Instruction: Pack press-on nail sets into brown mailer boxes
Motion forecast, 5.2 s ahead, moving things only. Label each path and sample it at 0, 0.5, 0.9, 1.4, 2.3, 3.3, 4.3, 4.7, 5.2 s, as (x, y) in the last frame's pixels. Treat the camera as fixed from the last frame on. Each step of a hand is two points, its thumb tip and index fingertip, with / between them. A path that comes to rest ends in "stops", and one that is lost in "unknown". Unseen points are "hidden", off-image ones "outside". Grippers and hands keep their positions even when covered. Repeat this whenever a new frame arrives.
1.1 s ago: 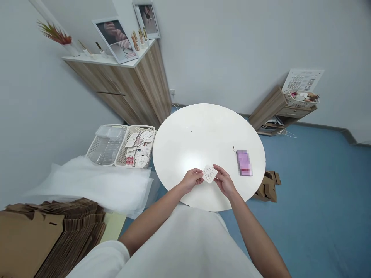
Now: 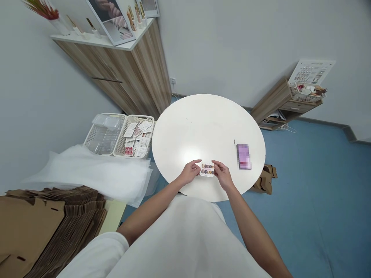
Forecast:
white card of multicolored press-on nails: (207, 169) (206, 167) (201, 167) (177, 159) (163, 150) (163, 147) stops
left hand: (202, 169)/(202, 162) (200, 167)/(201, 160) (197, 175)/(193, 160) (174, 165)/(173, 155) (159, 157)/(158, 149) (159, 156)/(159, 147) (157, 168)/(154, 157) (133, 188)/(133, 180) (103, 173)/(107, 168)
right hand: (216, 166)/(212, 161) (213, 177)/(214, 161) (206, 176)/(206, 161) (181, 165)/(183, 153) (167, 155)/(168, 146) (167, 153)/(170, 146) (169, 159)/(172, 151) (157, 167)/(158, 160) (118, 157)/(121, 154)

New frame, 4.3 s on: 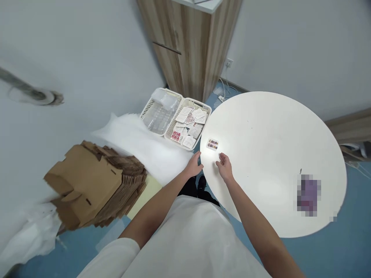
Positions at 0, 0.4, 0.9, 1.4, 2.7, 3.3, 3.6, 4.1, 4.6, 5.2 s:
clear hinged plastic case: hidden hidden hidden hidden (156, 154) (212, 198) (254, 202) (275, 210) (279, 203) (298, 210)
left hand: (202, 164)/(201, 152) (179, 179)/(178, 169) (159, 157)/(160, 150) (161, 105)/(163, 106) (155, 152)/(148, 139) (213, 186)/(213, 171) (240, 192)/(238, 182) (264, 198)/(262, 188) (265, 201)/(260, 196) (281, 215)/(287, 190)
right hand: (217, 161)/(221, 152) (207, 168)/(208, 160) (174, 145)/(176, 141) (175, 105)/(178, 101) (164, 160)/(172, 152) (223, 197)/(226, 192) (262, 203)/(261, 195) (275, 200)/(269, 191) (284, 206)/(282, 196) (288, 222)/(293, 199)

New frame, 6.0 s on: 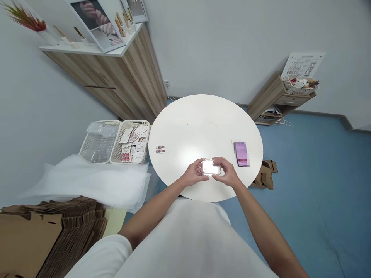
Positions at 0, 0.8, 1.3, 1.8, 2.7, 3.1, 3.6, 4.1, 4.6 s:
left hand: (209, 180)/(208, 160) (204, 178)/(203, 167) (201, 176)/(201, 168) (200, 177)/(200, 168) (199, 179)/(198, 167) (178, 175)/(177, 168) (155, 156)/(157, 148) (157, 156)/(159, 148) (158, 157)/(160, 146)
right hand: (214, 177)/(214, 165) (218, 160)/(213, 160) (213, 178)/(214, 170) (210, 178)/(212, 169) (212, 177)/(214, 168) (200, 177)/(198, 170) (169, 160)/(170, 152) (166, 155)/(167, 147) (166, 156)/(167, 147)

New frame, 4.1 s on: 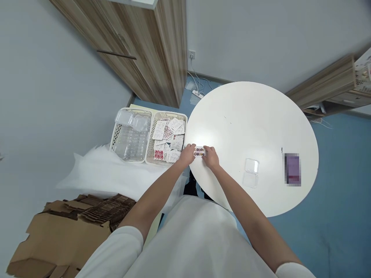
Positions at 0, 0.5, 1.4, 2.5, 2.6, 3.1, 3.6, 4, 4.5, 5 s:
white card of multicolored press-on nails: (199, 151) (202, 153) (255, 187) (251, 179) (251, 179) (253, 185) (266, 193) (271, 195) (272, 194) (273, 192)
clear hinged plastic case: (251, 173) (251, 173) (251, 173) (251, 173) (251, 173) (253, 178) (267, 185) (270, 191) stops
left hand: (194, 157)/(196, 147) (196, 159)/(199, 147) (247, 193)/(250, 179) (245, 187)/(246, 172) (247, 187)/(244, 173) (245, 183)/(243, 175) (259, 193)/(254, 182) (260, 192)/(255, 183) (262, 190)/(257, 183) (268, 198)/(260, 187)
right hand: (204, 157)/(204, 147) (206, 159)/(208, 149) (256, 195)/(258, 181) (254, 187)/(255, 173) (254, 186)/(256, 173) (261, 191)/(258, 179) (280, 185)/(268, 177) (284, 191)/(277, 184) (285, 196)/(280, 181) (282, 200)/(274, 191)

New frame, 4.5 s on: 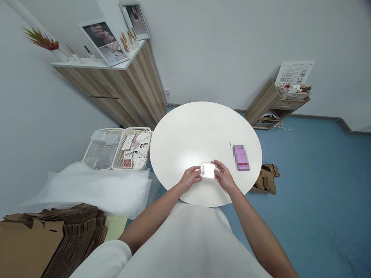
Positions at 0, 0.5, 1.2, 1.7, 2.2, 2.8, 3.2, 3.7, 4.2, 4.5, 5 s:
white card of multicolored press-on nails: (208, 171) (212, 172) (204, 171) (172, 165) (160, 154) stops
clear hinged plastic case: (208, 171) (212, 171) (204, 171) (172, 165) (160, 154) stops
left hand: (201, 170)/(202, 168) (208, 177)/(206, 172) (197, 177)/(194, 171) (171, 172)/(167, 166) (160, 160)/(155, 155) (159, 160)/(155, 155) (160, 161)/(154, 155) (156, 177)/(153, 170) (129, 200)/(123, 194) (129, 205)/(118, 199) (128, 207)/(122, 200)
right hand: (215, 170)/(214, 161) (218, 176)/(217, 173) (211, 174)/(211, 168) (176, 167)/(179, 161) (164, 157)/(168, 152) (163, 156)/(166, 152) (163, 159)/(167, 153) (162, 167)/(162, 161) (130, 189)/(125, 185) (130, 192)/(130, 179) (126, 187)/(130, 179)

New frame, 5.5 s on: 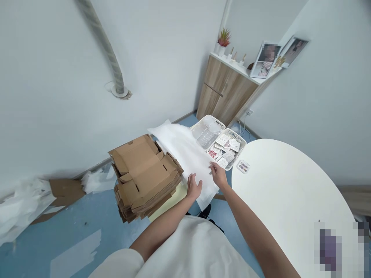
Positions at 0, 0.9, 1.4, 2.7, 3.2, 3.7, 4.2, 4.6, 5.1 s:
white card of multicolored press-on nails: (243, 167) (243, 167) (243, 167) (243, 167) (245, 169) (274, 202) (285, 220) stops
clear hinged plastic case: (243, 167) (243, 167) (243, 167) (243, 167) (245, 169) (274, 202) (285, 220) stops
white foam wrapping sheet: (187, 158) (269, 207) (274, 213) (278, 211) stops
left hand: (200, 181)/(196, 174) (260, 200)/(261, 192) (259, 213)/(263, 202) (249, 180)/(245, 168) (240, 176)/(238, 165) (262, 205)/(266, 196) (274, 227)/(276, 218) (265, 234)/(268, 226) (268, 231)/(269, 228)
right hand: (212, 167)/(210, 165) (294, 239)/(290, 229) (287, 245)/(283, 235) (264, 194)/(263, 187) (251, 183)/(251, 173) (275, 218)/(275, 208) (287, 238)/(284, 225) (279, 255)/(277, 244) (287, 246)/(281, 244)

